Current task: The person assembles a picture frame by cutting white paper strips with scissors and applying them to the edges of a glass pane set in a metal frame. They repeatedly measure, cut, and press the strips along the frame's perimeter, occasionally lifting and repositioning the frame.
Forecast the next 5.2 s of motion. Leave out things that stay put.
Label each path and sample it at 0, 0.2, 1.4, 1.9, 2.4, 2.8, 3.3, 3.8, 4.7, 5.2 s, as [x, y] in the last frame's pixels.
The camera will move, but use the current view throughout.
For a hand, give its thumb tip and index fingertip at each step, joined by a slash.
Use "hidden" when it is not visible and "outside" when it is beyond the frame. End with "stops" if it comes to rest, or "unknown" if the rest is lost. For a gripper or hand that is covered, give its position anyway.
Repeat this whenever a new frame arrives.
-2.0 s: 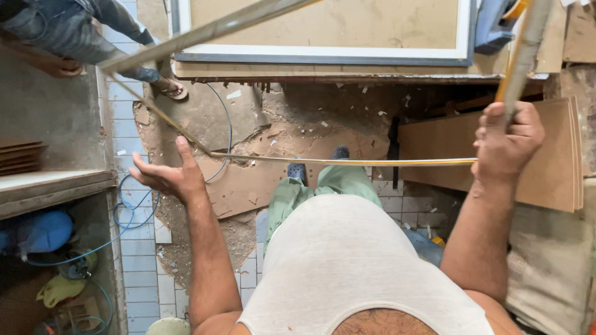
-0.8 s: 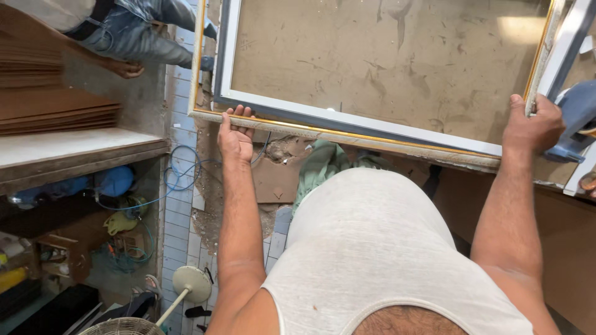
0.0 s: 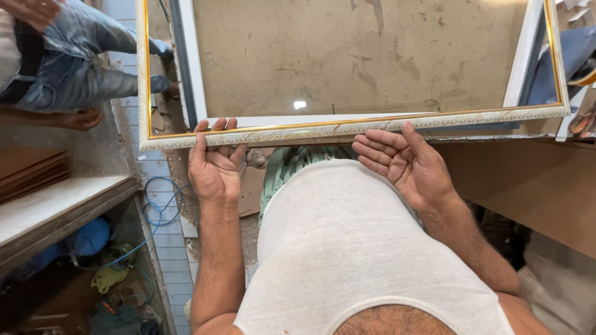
gold-trimmed picture frame: [349, 37] [344, 34] [355, 40] [347, 40] [344, 33] [356, 32] [362, 30] [325, 51] [287, 88] [309, 64]
left hand: [197, 138]/[206, 124] [194, 133]/[202, 119] [155, 148]/[186, 129] [162, 152]/[182, 128] [144, 153]/[173, 130] [140, 146]/[170, 130] [120, 149]/[149, 132] [42, 187]/[88, 161] outside [19, 113]/[61, 88]
right hand: [409, 125]/[368, 135] [406, 132]/[385, 131] [387, 119]/[391, 121] [390, 118]/[390, 120] [406, 114]/[408, 101] [420, 108]/[424, 94] [426, 109]/[432, 99] [458, 140]/[458, 124] [452, 81]/[436, 82] [470, 47]/[464, 46]

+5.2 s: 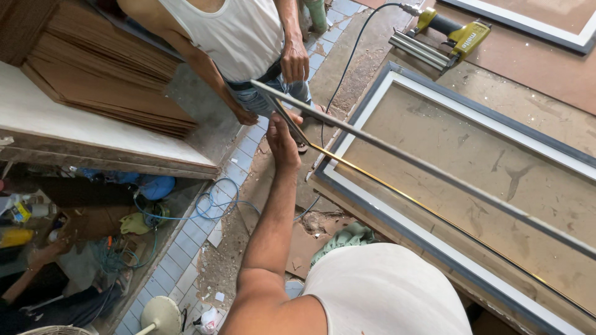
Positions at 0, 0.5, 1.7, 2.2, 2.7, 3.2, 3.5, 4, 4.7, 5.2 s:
gold-trimmed picture frame: [438, 195] [467, 153] [481, 193] [484, 198] [494, 215] [477, 221] [477, 221] hidden hidden hidden
left hand: [274, 117]/[294, 116] [296, 112]/[311, 117] [335, 192]/[332, 165] [334, 187]/[332, 168] [334, 188]/[331, 172] [324, 206]/[319, 206] [353, 331]/[358, 310] outside outside outside
right hand: outside/[590, 270] outside outside outside outside outside outside outside outside outside

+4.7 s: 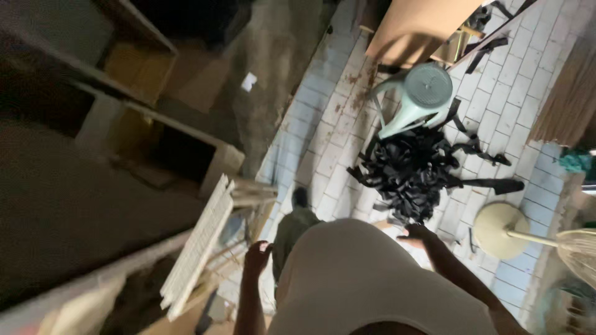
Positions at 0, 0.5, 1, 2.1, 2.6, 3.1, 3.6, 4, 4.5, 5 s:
clear glass pane: hidden hidden hidden outside outside outside outside outside [341, 8] [364, 127]
left hand: [277, 236]/[270, 233] [317, 78]/[315, 73] outside outside outside outside outside outside outside [427, 120]/[428, 126]
right hand: [385, 233]/[395, 223] [376, 147]/[384, 155] outside outside outside outside outside [300, 9]/[300, 19] [284, 44]/[278, 51] [290, 124]/[286, 127]

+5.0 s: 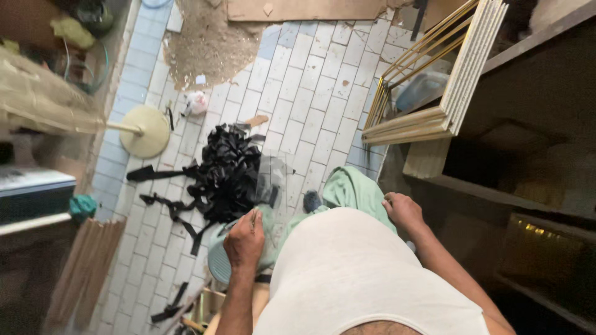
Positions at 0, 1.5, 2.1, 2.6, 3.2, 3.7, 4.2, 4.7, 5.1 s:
clear glass pane: [312, 205] outside outside outside outside outside outside outside outside
left hand: [260, 213]/[256, 209] outside outside outside outside outside outside outside outside
right hand: [382, 202]/[385, 199] outside outside outside outside outside outside outside outside

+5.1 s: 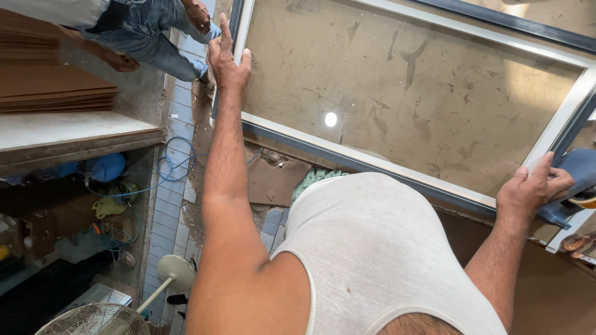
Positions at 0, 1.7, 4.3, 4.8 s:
clear glass pane: [391, 98] [391, 88] [398, 120] [398, 120]
left hand: [252, 37]/outside [235, 36]/[222, 15] unknown
right hand: [529, 166]/[555, 145] [494, 204]/[515, 200] [554, 242]/[568, 248] [567, 241]/[572, 234]

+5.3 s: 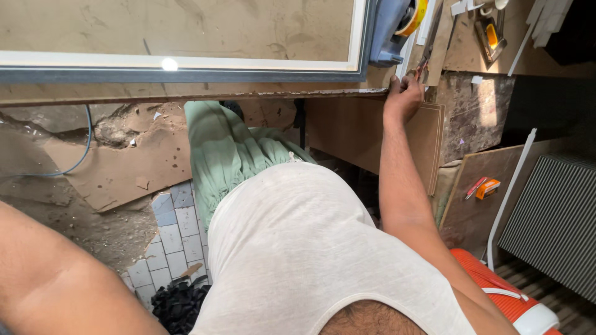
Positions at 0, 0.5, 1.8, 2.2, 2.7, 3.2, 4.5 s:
long white paper strip: [411, 42] [414, 19] [156, 59] [190, 82] [172, 79] [179, 66] [174, 77]
long white paper strip: hidden hidden [413, 43] [413, 43] [413, 43] [413, 43] [440, 27]
right hand: [393, 69]/[404, 72] [396, 73]/[399, 75] [355, 69]/[357, 65] [353, 84]/[361, 76] [347, 86]/[355, 74] [361, 73]/[361, 71] [430, 91]/[434, 93]

